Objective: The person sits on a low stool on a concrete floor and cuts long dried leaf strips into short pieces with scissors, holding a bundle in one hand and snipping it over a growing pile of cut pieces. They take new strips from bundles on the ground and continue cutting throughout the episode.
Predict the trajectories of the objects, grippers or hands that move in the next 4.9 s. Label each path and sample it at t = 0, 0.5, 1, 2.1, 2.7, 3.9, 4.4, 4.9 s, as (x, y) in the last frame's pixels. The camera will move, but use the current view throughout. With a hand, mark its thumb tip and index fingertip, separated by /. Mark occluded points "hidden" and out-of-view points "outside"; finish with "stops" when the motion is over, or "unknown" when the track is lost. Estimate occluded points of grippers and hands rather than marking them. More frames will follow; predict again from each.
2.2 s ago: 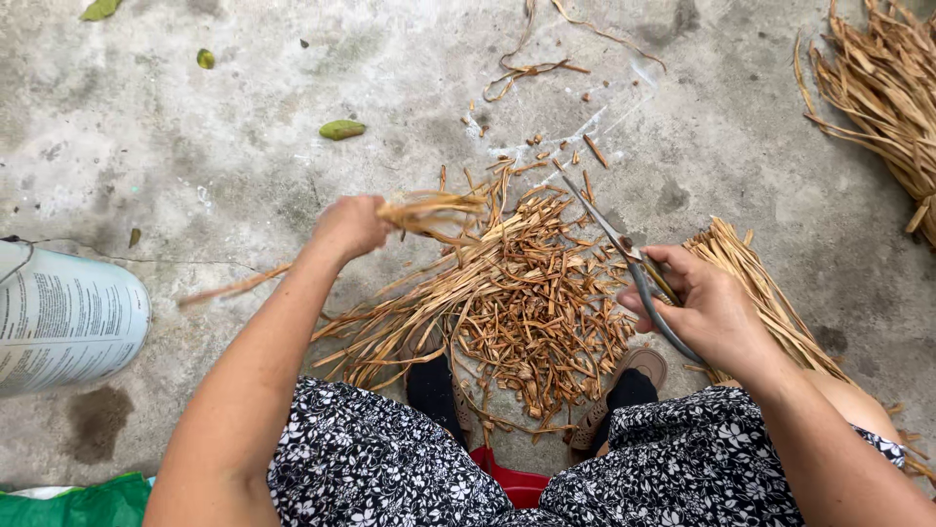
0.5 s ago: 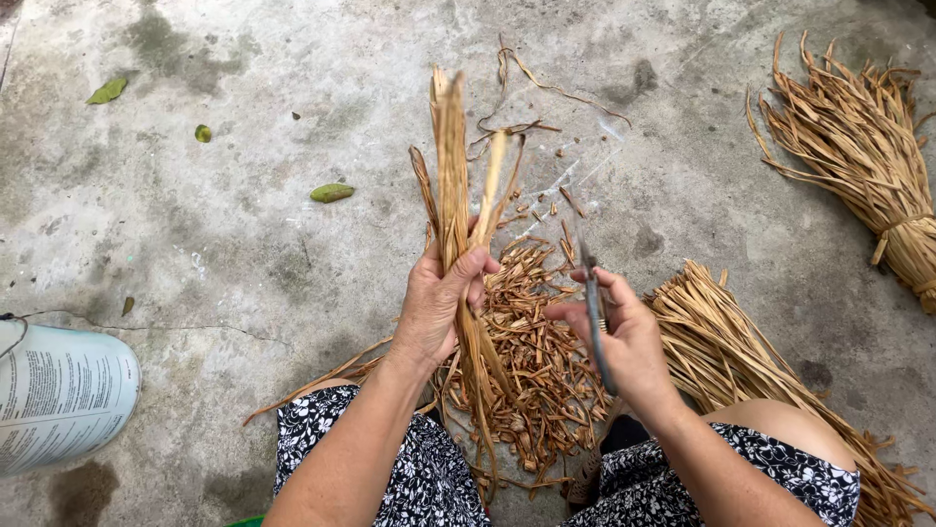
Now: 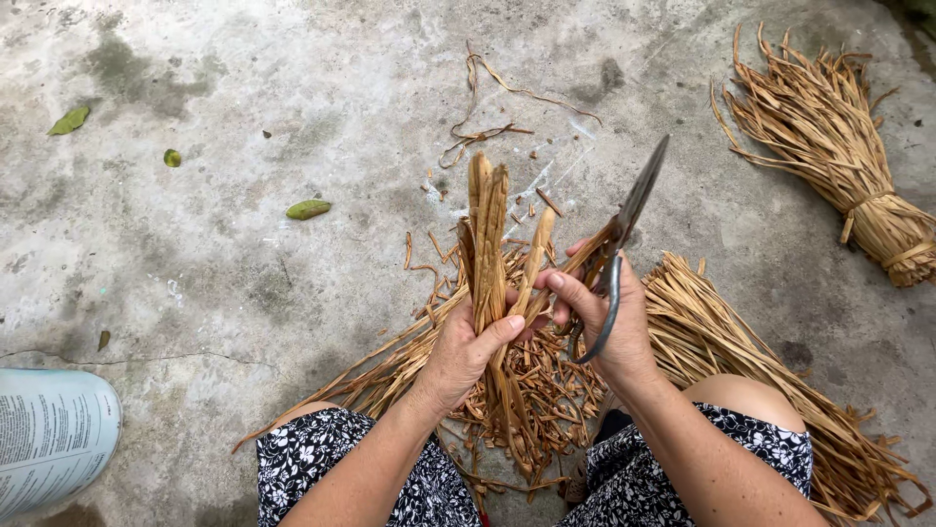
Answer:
metal scissors: (619, 237) (588, 277) (571, 280) (600, 244) (566, 285) (591, 243) (541, 294) (536, 292)
handful of dried leaf strips: (493, 300) (424, 299) (429, 301) (480, 330) (449, 327) (490, 313) (479, 309) (481, 309)
left hand: (520, 318)/(529, 296) (453, 284)/(454, 262) (460, 295)/(465, 278) (508, 336)/(537, 328) (473, 319)/(506, 321) (517, 313)/(518, 304) (499, 300)/(502, 290) (500, 296)/(505, 289)
right hand: (554, 276)/(570, 249) (561, 318)/(567, 253) (554, 326)/(552, 290) (582, 277)/(569, 246) (568, 336)/(558, 302) (547, 284)/(562, 241) (514, 330)/(523, 278) (515, 330)/(520, 291)

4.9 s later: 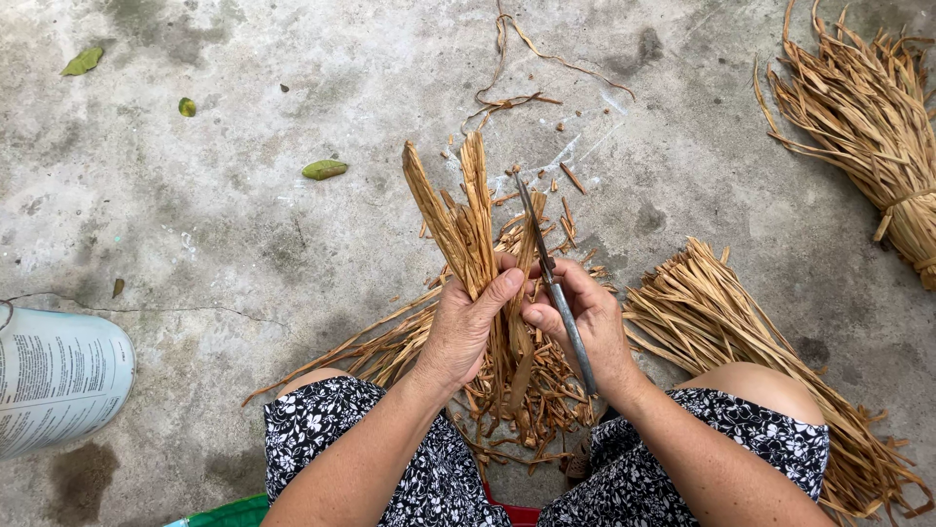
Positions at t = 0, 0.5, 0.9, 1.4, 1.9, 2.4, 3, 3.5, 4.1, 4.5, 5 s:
metal scissors: (548, 272) (622, 237) (620, 247) (587, 243) (656, 213) (626, 212) (654, 217) (651, 213) (570, 254) (540, 266) (570, 249)
handful of dried leaf strips: (491, 285) (502, 291) (509, 297) (530, 312) (505, 298) (515, 295) (504, 299) (505, 300) (482, 285) (485, 283) (488, 279)
left hand: (511, 274)/(517, 267) (526, 280)/(537, 261) (537, 291)/(542, 255) (560, 311)/(555, 262) (512, 267)/(524, 276) (530, 286)/(537, 269) (546, 303)/(534, 286) (534, 294)/(542, 284) (505, 266)/(505, 251) (508, 263)/(509, 252) (512, 260)/(517, 249)
right hand: (524, 309)/(532, 270) (565, 267)/(588, 230) (559, 281)/(580, 243) (546, 279)/(571, 233) (587, 263)/(598, 212) (577, 271)/(576, 216) (568, 266)/(589, 212) (570, 273)/(583, 211) (527, 292)/(553, 231) (506, 311)/(534, 252) (534, 278)/(544, 252)

